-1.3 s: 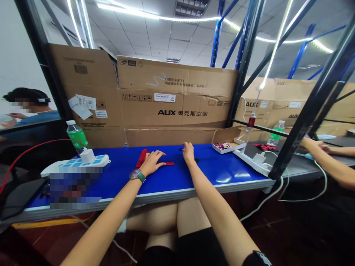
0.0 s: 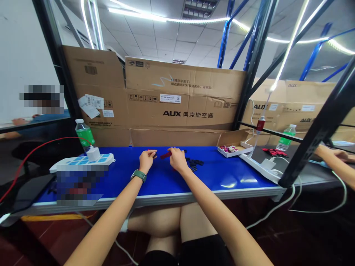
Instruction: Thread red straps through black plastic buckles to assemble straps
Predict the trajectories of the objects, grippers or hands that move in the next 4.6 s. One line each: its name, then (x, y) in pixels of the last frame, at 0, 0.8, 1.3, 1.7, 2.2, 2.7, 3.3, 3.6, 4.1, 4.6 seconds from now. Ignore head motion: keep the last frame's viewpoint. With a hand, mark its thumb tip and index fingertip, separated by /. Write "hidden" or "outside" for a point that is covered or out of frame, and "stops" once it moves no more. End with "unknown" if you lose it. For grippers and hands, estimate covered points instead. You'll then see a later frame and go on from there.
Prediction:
red strap: (165, 156) (162, 154) (166, 155) (178, 172) (154, 170) (159, 169) (160, 170) (159, 169) (164, 167) (162, 169)
black plastic slider buckle: (155, 155) (159, 154) (164, 154) stops
left hand: (155, 152)/(157, 151) (160, 152)/(157, 152) (165, 154)/(162, 152) (165, 156)/(166, 152) (163, 153)/(164, 153) (162, 154)/(165, 153) (165, 155)/(167, 154) (163, 153)/(163, 154) (164, 153)/(166, 154) (160, 151)/(161, 151)
right hand: (174, 156)/(169, 151) (165, 154)/(165, 157) (166, 156)/(167, 157) (165, 153)/(165, 153) (167, 154)/(166, 155) (166, 155)/(165, 155) (167, 156)/(166, 158) (165, 156)/(164, 155) (167, 154)/(169, 151) (167, 153)/(168, 151)

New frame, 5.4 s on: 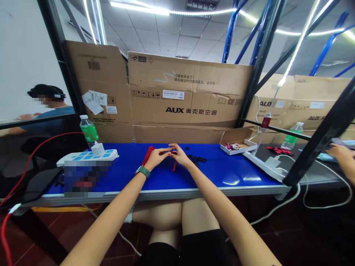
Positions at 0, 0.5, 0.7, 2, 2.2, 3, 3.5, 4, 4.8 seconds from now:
red strap: (174, 164) (167, 153) (171, 153) (178, 166) (183, 164) (175, 149) (175, 149) (175, 150) (175, 155)
black plastic buckle: hidden hidden hidden hidden (189, 150) (181, 143) (177, 144) (177, 148) (182, 153)
left hand: (171, 154)/(172, 150) (168, 151)/(168, 150) (171, 153)/(171, 151) (180, 169)/(182, 165) (182, 167)/(182, 165) (175, 147)/(175, 149) (175, 146)/(176, 148) (175, 148)/(177, 145) (176, 162)/(175, 149)
right hand: (168, 155)/(169, 147) (173, 149)/(176, 151) (170, 153)/(173, 154) (193, 151)/(191, 150) (190, 151)/(186, 147) (182, 144)/(182, 143) (180, 145)/(179, 145) (178, 148)/(179, 148) (183, 151)/(185, 152)

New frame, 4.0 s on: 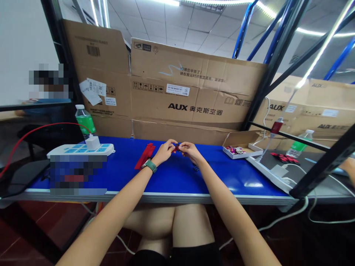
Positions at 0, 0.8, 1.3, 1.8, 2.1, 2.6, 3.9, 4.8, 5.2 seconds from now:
red strap: (175, 150) (175, 154) (178, 156) (182, 160) (182, 165) (181, 156) (173, 155) (169, 158) (168, 156)
black plastic slider buckle: hidden hidden hidden (174, 161) (179, 165) (178, 157) (173, 149) hidden hidden
black plastic buckle: (178, 148) (182, 153) (187, 152) (178, 163) (183, 165) hidden hidden hidden hidden
left hand: (175, 147)/(177, 145) (176, 162)/(175, 149) (171, 158)/(172, 153) (176, 155)/(174, 156) (180, 163)/(178, 158) (177, 158)/(178, 157) (172, 149)/(174, 150) (158, 150)/(162, 147) (165, 156)/(166, 155)
right hand: (179, 148)/(180, 148) (184, 152)/(185, 152) (191, 149)/(192, 148) (187, 146)/(187, 145) (189, 145)/(188, 146) (186, 146)/(184, 145) (177, 150)/(175, 151) (174, 151)/(174, 151) (172, 163)/(171, 163)

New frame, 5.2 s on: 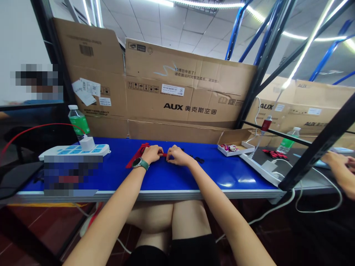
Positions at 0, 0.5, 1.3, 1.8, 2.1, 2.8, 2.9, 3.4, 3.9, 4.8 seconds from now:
red strap: (165, 155) (167, 154) (168, 151) (168, 148) (169, 149) (171, 149) (170, 149) (171, 153) (178, 152) (170, 147)
black plastic buckle: hidden hidden (178, 140) (173, 146) (172, 148) (173, 149) (173, 148) (177, 152) hidden hidden
left hand: (161, 155)/(163, 155) (167, 156)/(167, 153) (167, 147)/(168, 150) (169, 145)/(170, 145) (171, 147)/(170, 148) (170, 148)/(171, 147) (169, 148)/(171, 147) (170, 157)/(172, 149) (168, 150)/(170, 150) (166, 145)/(165, 145)
right hand: (169, 161)/(168, 162) (174, 156)/(171, 155) (180, 141)/(179, 140) (175, 146)/(175, 146) (174, 149)/(175, 150) (173, 147)/(175, 149) (173, 147)/(175, 149) (178, 151)/(179, 151) (185, 145)/(185, 144) (173, 146)/(174, 149)

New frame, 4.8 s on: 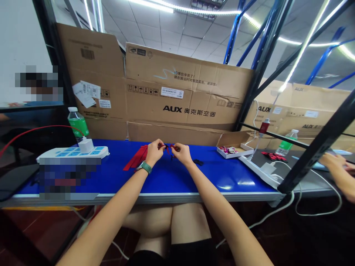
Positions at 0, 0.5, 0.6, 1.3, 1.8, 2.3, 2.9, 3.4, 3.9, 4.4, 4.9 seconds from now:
red strap: (169, 149) (169, 148) (169, 149) (171, 151) (170, 149) (170, 149) (172, 148) (168, 151) (169, 157) (173, 153) (175, 151)
black plastic slider buckle: (166, 147) (167, 146) (167, 146) (171, 149) (170, 143) (171, 144) (172, 146) (168, 145) (171, 149) (173, 149) (175, 150)
left hand: (165, 147)/(164, 147) (166, 146)/(165, 146) (167, 146)/(166, 145) (171, 149)/(173, 148) (169, 145)/(169, 144) (170, 146)/(170, 145) (171, 149)/(173, 147) (166, 145)/(168, 144) (170, 150)/(171, 150) (172, 150)/(173, 149) (177, 151)/(174, 152)
right hand: (172, 148)/(173, 151) (171, 149)/(170, 149) (172, 148)/(171, 150) (174, 152)/(172, 156) (174, 145)/(171, 147) (173, 147)/(171, 150) (174, 149)/(173, 154) (173, 144)/(170, 143) (173, 149)/(176, 148) (175, 144)/(177, 142) (180, 146)/(180, 145)

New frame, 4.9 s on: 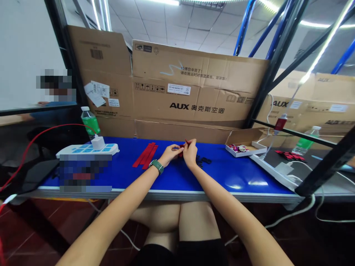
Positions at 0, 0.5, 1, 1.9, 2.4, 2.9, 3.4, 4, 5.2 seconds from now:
red strap: (183, 149) (180, 147) (175, 142) (175, 143) (177, 144) (178, 144) (180, 146) (179, 145) (181, 143)
black plastic buckle: hidden hidden (172, 149) hidden hidden hidden hidden hidden (184, 147)
left hand: (184, 149)/(181, 150) (179, 146)/(179, 146) (176, 142)/(175, 139) (176, 143)/(175, 141) (178, 144)/(176, 145) (177, 144)/(176, 143) (178, 145)/(176, 145) (177, 145)/(176, 144) (177, 144)/(175, 138)
right hand: (187, 144)/(187, 143) (184, 144)/(184, 146) (180, 142)/(176, 141) (181, 143)/(177, 142) (179, 145)/(176, 146) (177, 145)/(175, 146) (176, 148)/(178, 145) (180, 145)/(177, 141) (187, 137)/(183, 144)

